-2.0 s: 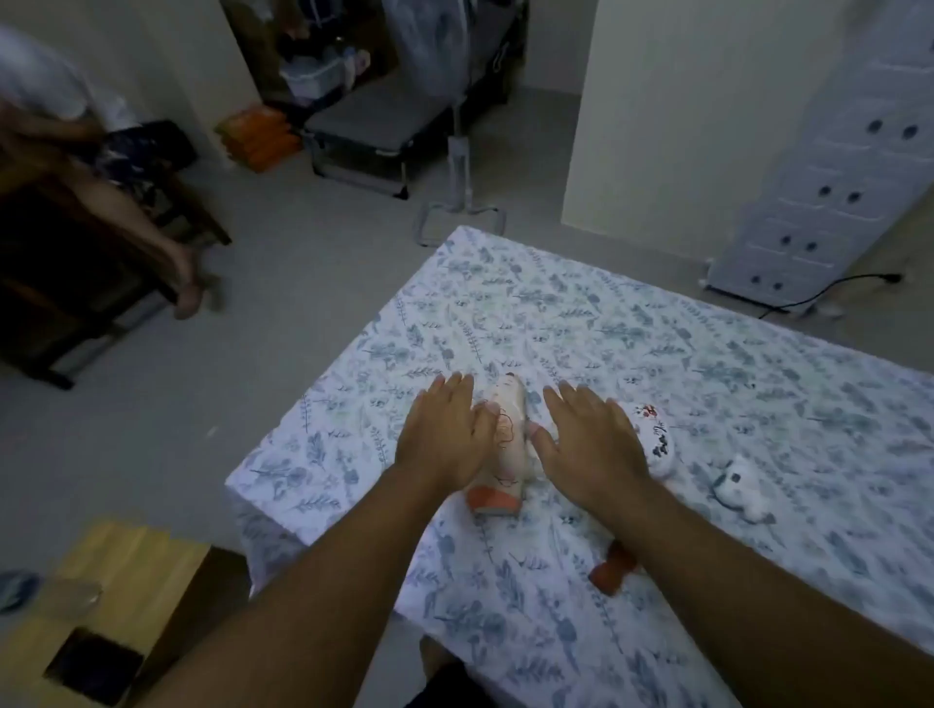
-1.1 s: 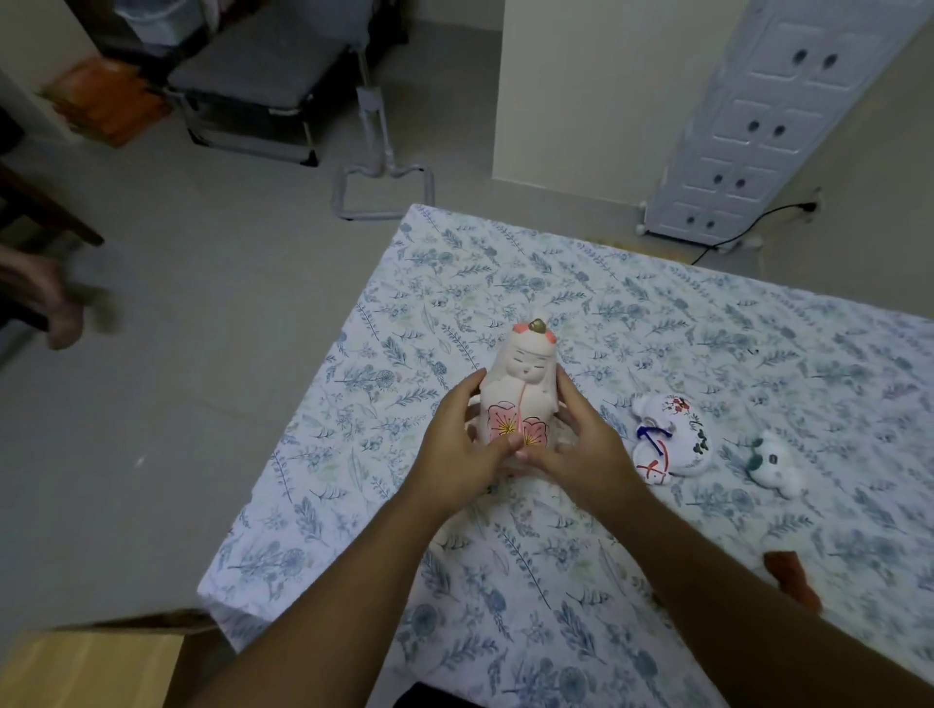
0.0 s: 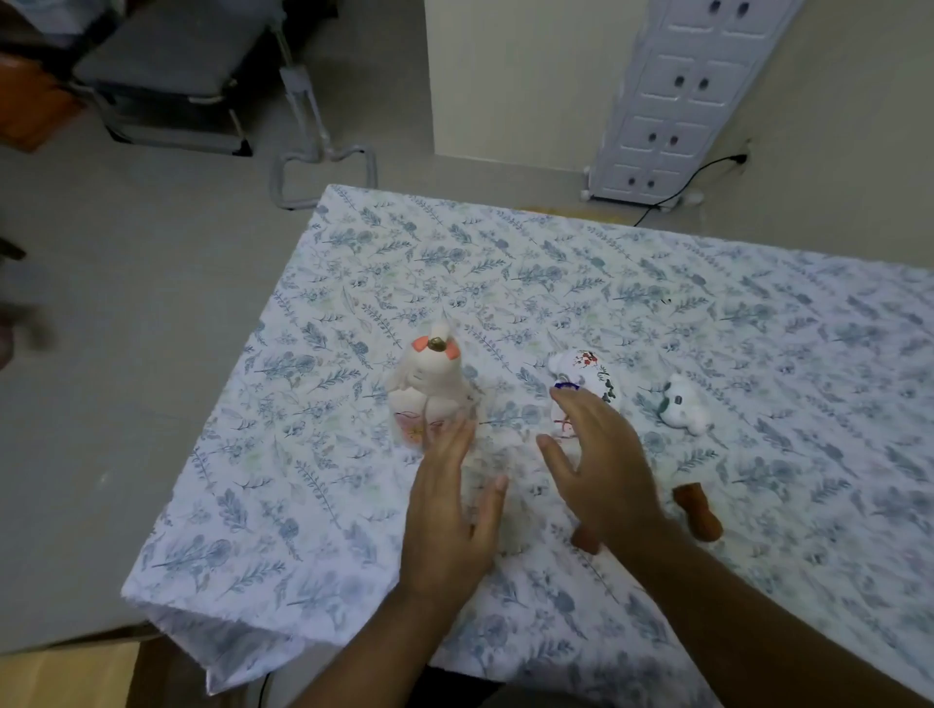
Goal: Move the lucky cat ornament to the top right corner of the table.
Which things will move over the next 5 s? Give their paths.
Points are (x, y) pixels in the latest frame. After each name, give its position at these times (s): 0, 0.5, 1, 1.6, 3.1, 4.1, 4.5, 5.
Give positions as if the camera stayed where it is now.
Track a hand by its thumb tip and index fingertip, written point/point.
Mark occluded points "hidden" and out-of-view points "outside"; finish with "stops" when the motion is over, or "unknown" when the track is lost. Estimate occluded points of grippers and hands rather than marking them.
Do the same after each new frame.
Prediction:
large cream lucky cat figurine: (432, 391) (432, 391) (432, 391) (432, 391) (432, 391) (432, 391) (427, 391) (514, 373)
white ornament with blue ribbon: (584, 382) (580, 386) (602, 364) (597, 371) stops
small white ornament: (684, 404) (681, 400) (669, 387) (658, 394) stops
small brown wooden figure: (587, 539) (587, 539) (587, 539) (587, 539) (622, 502) (631, 504) stops
small brown wooden figure: (698, 511) (698, 511) (698, 511) (698, 511) (671, 504) (675, 508) stops
left hand: (501, 477)/(473, 418) (602, 391)/(555, 379) (608, 381)/(609, 350) (619, 397)/(594, 355) (634, 525)/(636, 503) (542, 494)/(498, 438) (426, 417)/(395, 374) (499, 402)/(476, 327)
right hand: (542, 437)/(556, 393) (678, 405)/(699, 384) (655, 399)/(659, 362) (640, 412)/(655, 364) (669, 521)/(668, 504) (569, 487)/(579, 430) (406, 441)/(434, 364) (490, 428)/(518, 352)

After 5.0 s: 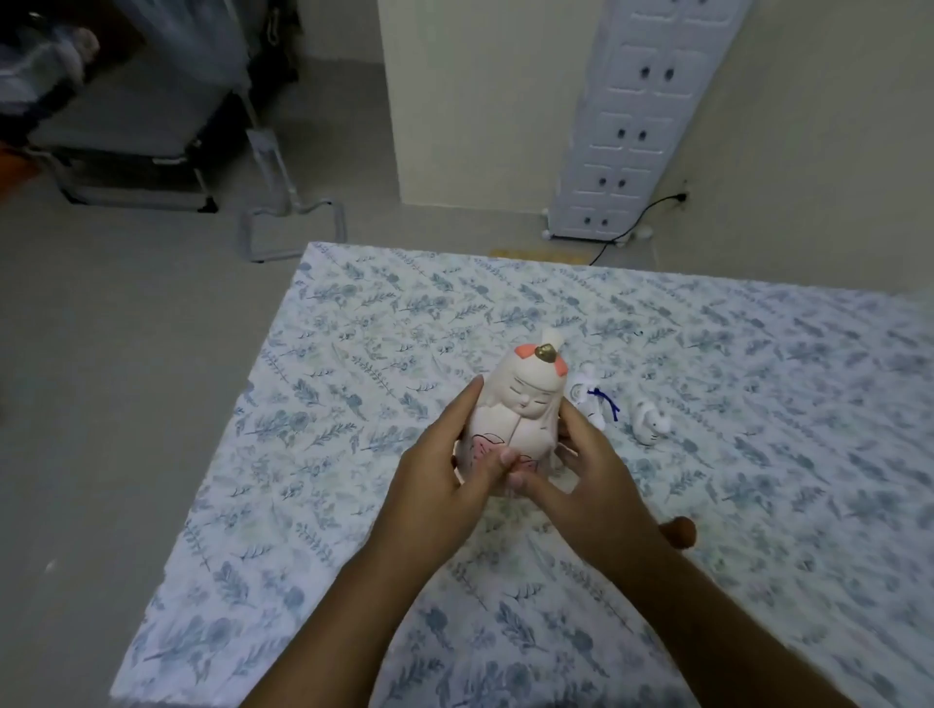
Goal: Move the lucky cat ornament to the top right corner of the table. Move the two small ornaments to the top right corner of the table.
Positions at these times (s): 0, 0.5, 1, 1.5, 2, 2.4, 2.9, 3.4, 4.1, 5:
large cream lucky cat figurine: (517, 416) (888, 431) outside outside outside outside stops
white ornament with blue ribbon: (588, 401) (588, 401) (588, 401) (588, 401) (588, 401) (588, 401) (592, 400) (596, 399) (926, 436) outside
small white ornament: (649, 422) (649, 422) (649, 422) (649, 422) (649, 422) (649, 422) (649, 424) (648, 427) outside outside
left hand: (513, 448)/(483, 378) (926, 430)/(899, 373) outside outside outside outside/(922, 360) (695, 398)/(649, 359) (613, 418)/(596, 388) outside outside
right hand: (504, 472)/(524, 398) (904, 486)/outside outside outside outside outside (696, 433)/(700, 390) (654, 451)/(642, 406) outside outside

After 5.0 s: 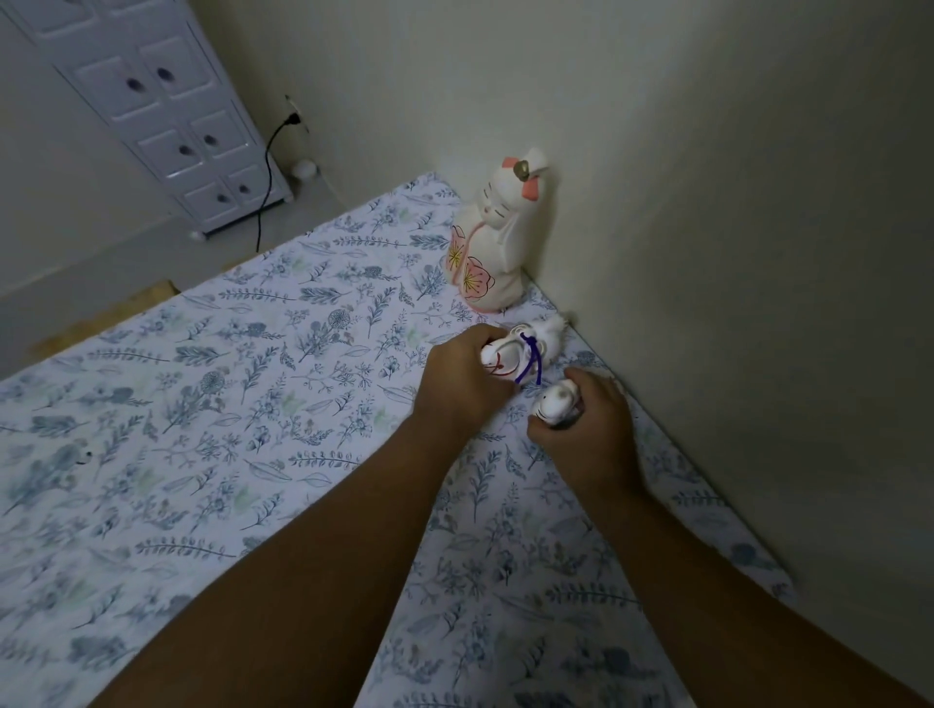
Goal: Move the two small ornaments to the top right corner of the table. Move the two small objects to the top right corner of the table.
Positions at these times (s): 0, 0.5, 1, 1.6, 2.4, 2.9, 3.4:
small brown wooden figure: hidden hidden hidden outside (569, 480) (600, 450) (603, 473)
small brown wooden figure: hidden hidden hidden outside (631, 510) (649, 487) (648, 513)
left hand: (516, 383)/(507, 345) (469, 428)/(426, 365) outside outside (571, 490)/(580, 469) (609, 463)/(615, 439) (603, 491)/(615, 463)
right hand: (535, 429)/(563, 388) (505, 446)/(552, 383) outside/(179, 664) outside (618, 505)/(621, 513) (630, 484)/(633, 495) (624, 518)/(636, 512)

